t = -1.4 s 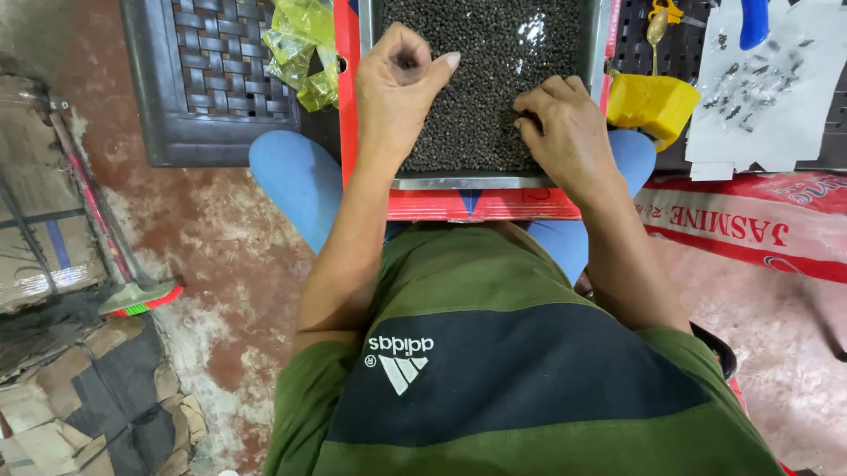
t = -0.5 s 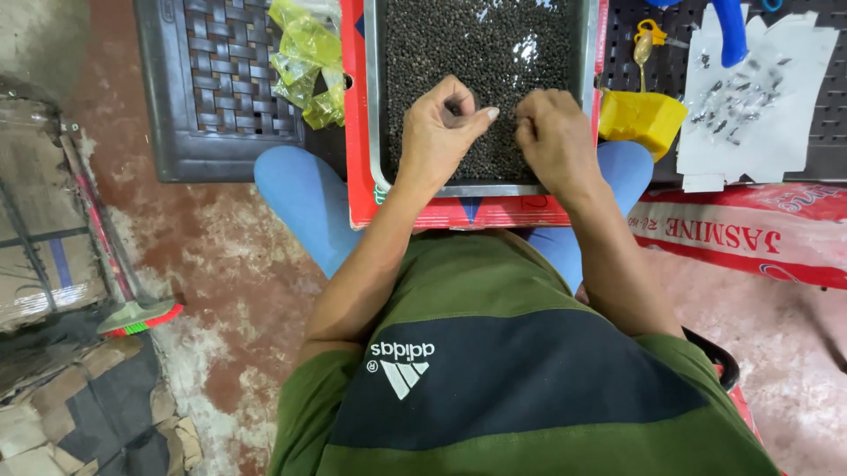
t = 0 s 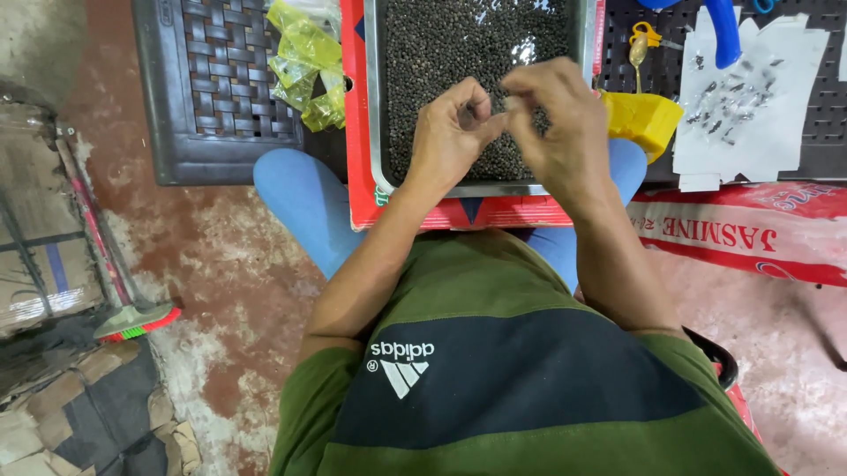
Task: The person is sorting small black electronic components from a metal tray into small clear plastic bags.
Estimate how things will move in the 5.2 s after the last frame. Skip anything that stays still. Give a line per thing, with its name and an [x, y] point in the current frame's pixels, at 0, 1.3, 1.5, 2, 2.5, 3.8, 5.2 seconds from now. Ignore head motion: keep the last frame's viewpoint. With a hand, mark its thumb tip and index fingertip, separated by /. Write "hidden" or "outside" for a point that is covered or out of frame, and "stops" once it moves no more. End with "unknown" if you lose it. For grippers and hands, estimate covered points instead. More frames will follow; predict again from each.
small clear plastic bag: [471, 115] [577, 109] [583, 105] [576, 54] [566, 62] [561, 48] [527, 68]
left hand: [516, 117]/[479, 127] [608, 90]/[649, 80] [600, 86]/[634, 66] [553, 76]/[557, 65] [549, 76]/[561, 44] [537, 63]/[546, 48] [517, 85]/[501, 90]
right hand: [518, 99]/[507, 85] [545, 109]/[525, 109] [551, 96]/[533, 82] [599, 60]/[575, 55] [583, 57]/[570, 54] [574, 56]/[570, 50] [538, 78]/[553, 86]

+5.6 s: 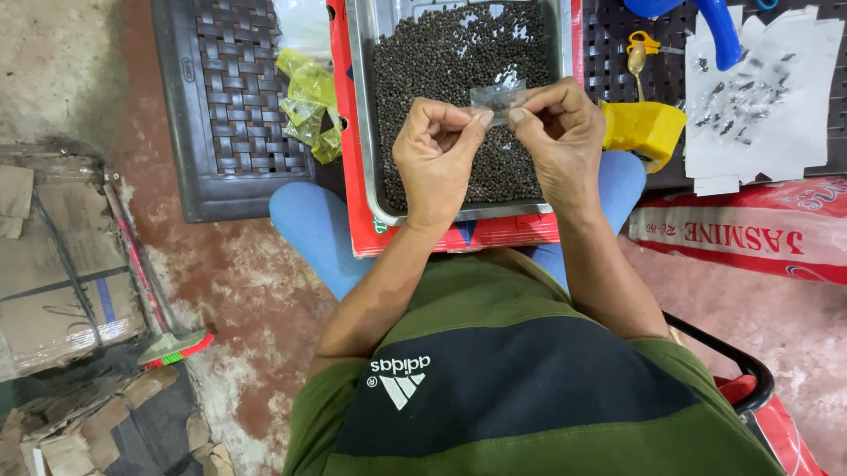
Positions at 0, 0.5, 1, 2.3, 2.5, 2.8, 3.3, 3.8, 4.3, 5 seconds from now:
small clear plastic bag: [496, 103] [500, 103] [504, 109] [499, 158] [496, 161] [523, 151] [522, 153] [527, 155] [517, 154] [522, 190]
left hand: [488, 118]/[464, 124] [489, 114]/[466, 126] [496, 119]/[473, 132] [489, 158]/[493, 153] [483, 156]/[488, 154] [451, 139]/[454, 126] [520, 148]/[523, 145] [506, 145]/[510, 146] [497, 145]/[501, 147] [522, 182]/[527, 182]
right hand: [512, 110]/[526, 116] [497, 126]/[502, 121] [513, 127]/[515, 126] [509, 151]/[503, 148] [505, 157]/[502, 152] [541, 147]/[543, 142] [529, 151]/[528, 146] [560, 137]/[560, 131] [562, 146]/[556, 143] [535, 184]/[528, 188]

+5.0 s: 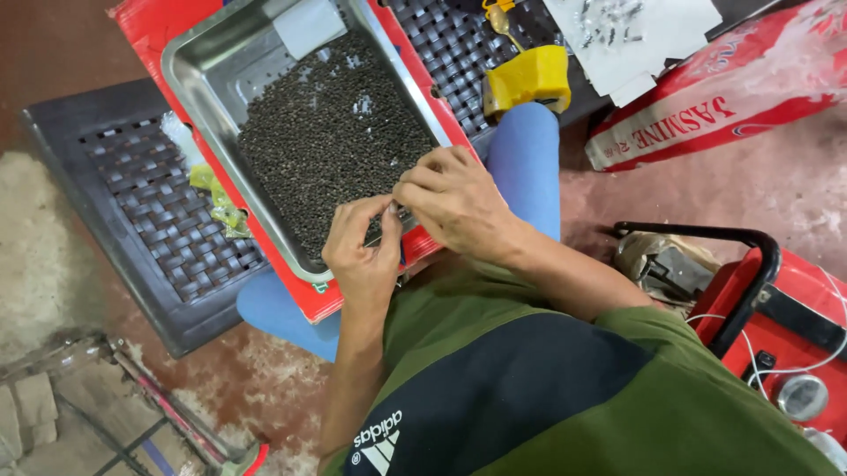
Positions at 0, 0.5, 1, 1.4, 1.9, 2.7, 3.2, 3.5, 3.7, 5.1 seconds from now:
small clear plastic bag: [396, 208] [562, 104] [593, 130] hidden hidden hidden hidden hidden hidden hidden
small clear plastic bag: hidden hidden hidden hidden hidden hidden hidden hidden [316, 91] [301, 190]
small clear plastic bag: hidden hidden hidden hidden hidden hidden hidden hidden [308, 95] [362, 166]
left hand: [390, 202]/[394, 200] [364, 231]/[368, 233] [376, 236]/[366, 238] [376, 242]/[366, 241] [362, 235]/[356, 235] [355, 248]/[357, 251] [359, 246]/[361, 251] [363, 249]/[362, 253] [354, 251]/[345, 247] [301, 177]/[301, 195]
right hand: [405, 197]/[405, 202] [587, 82]/[587, 91] [599, 136]/[596, 132] [665, 22]/[664, 19] [544, 53]/[537, 51] [328, 34]/[317, 34] [339, 40]/[331, 41] [314, 5]/[319, 20] [317, 62]/[321, 71] [373, 143]/[376, 160]

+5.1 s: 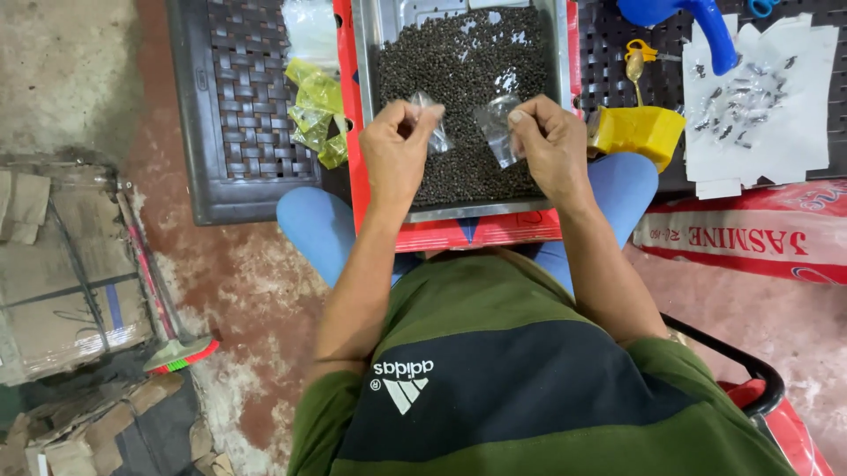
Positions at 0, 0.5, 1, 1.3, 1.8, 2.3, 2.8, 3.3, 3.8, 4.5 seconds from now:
small clear plastic bag: [431, 123] [437, 135] [449, 138] [452, 137] [454, 140] [458, 148] [469, 131] [466, 151] [467, 168] [427, 142]
small clear plastic bag: [500, 130] [486, 65] stops
left hand: [439, 112]/[429, 128] [441, 130]/[440, 126] [442, 135]/[430, 91] [453, 139]/[432, 89] [460, 142]/[440, 92] [462, 153]/[458, 101] [477, 135]/[470, 101] [462, 122]/[468, 131] [485, 210]/[492, 160] [468, 130]/[445, 139]
right hand: [515, 114]/[509, 130] [491, 95]/[482, 74] [476, 116]/[459, 112] [465, 115]/[460, 109] [467, 117]/[458, 119] [464, 148]/[459, 134] [489, 137]/[486, 138] [466, 164]/[454, 162] [484, 187]/[463, 191] [507, 150]/[503, 150]

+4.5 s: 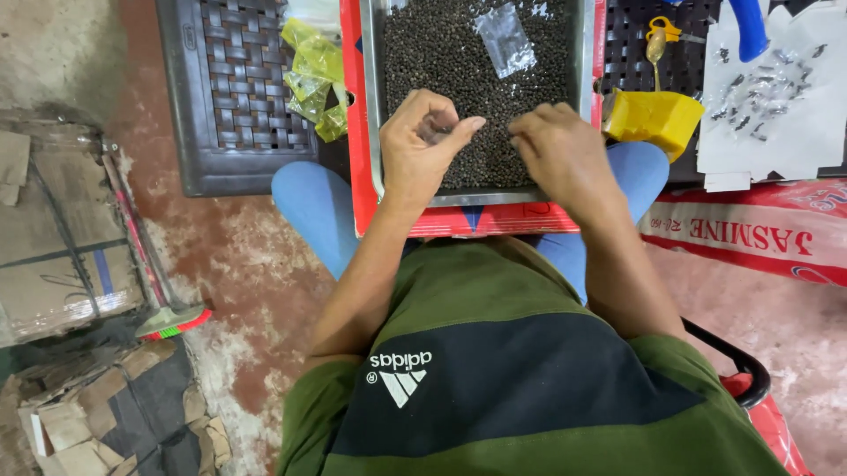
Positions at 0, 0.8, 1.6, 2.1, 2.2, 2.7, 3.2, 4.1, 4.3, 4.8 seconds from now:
small clear plastic bag: [435, 127] [438, 132] [463, 129] [463, 129] [464, 128] [464, 128] [466, 127] [461, 130] [445, 118] [409, 115]
left hand: [481, 116]/[455, 124] [478, 119]/[457, 129] [499, 126]/[479, 136] [503, 123]/[482, 133] [505, 125]/[484, 133] [503, 125]/[487, 124] [506, 128]/[491, 121] [505, 124]/[492, 93] [489, 115]/[469, 118] [452, 104]/[431, 117]
right hand: [519, 137]/[515, 136] [503, 133]/[492, 125] [500, 111]/[471, 105] [500, 107]/[478, 103] [497, 107]/[477, 106] [499, 110]/[475, 109] [505, 112]/[475, 112] [493, 124]/[461, 111] [508, 97]/[497, 97] [505, 139]/[500, 138]

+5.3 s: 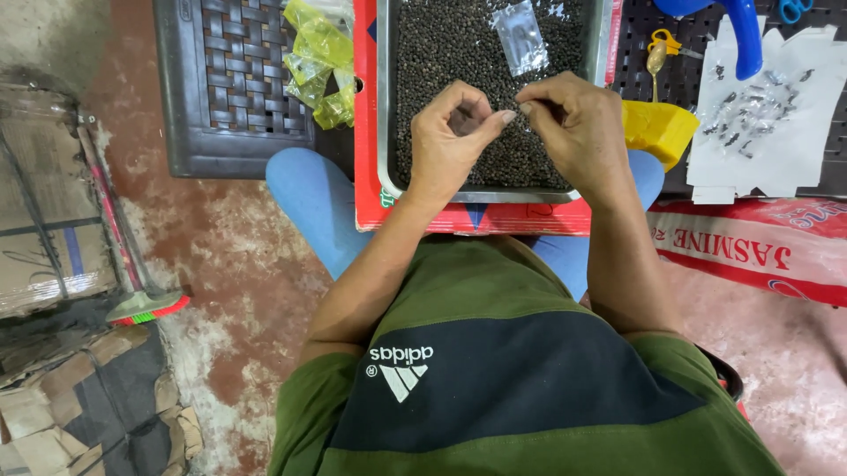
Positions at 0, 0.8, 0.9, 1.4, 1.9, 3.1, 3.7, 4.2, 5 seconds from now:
small clear plastic bag: [464, 119] [472, 120] [472, 121] [472, 120] [473, 120] [475, 126] [474, 125] [477, 127] [427, 102]
left hand: [511, 113]/[487, 124] [511, 119]/[498, 122] [510, 119]/[491, 128] [511, 115]/[489, 128] [515, 117]/[495, 124] [515, 120]/[495, 128] [513, 120]/[491, 130] [525, 118]/[503, 129] [471, 91]/[457, 85]
right hand: [526, 103]/[515, 99] [491, 95]/[487, 97] [492, 95]/[483, 96] [505, 102]/[481, 104] [490, 103]/[478, 102] [514, 76]/[498, 59] [496, 95]/[487, 78] [546, 79]/[521, 86] [491, 152]/[493, 133]

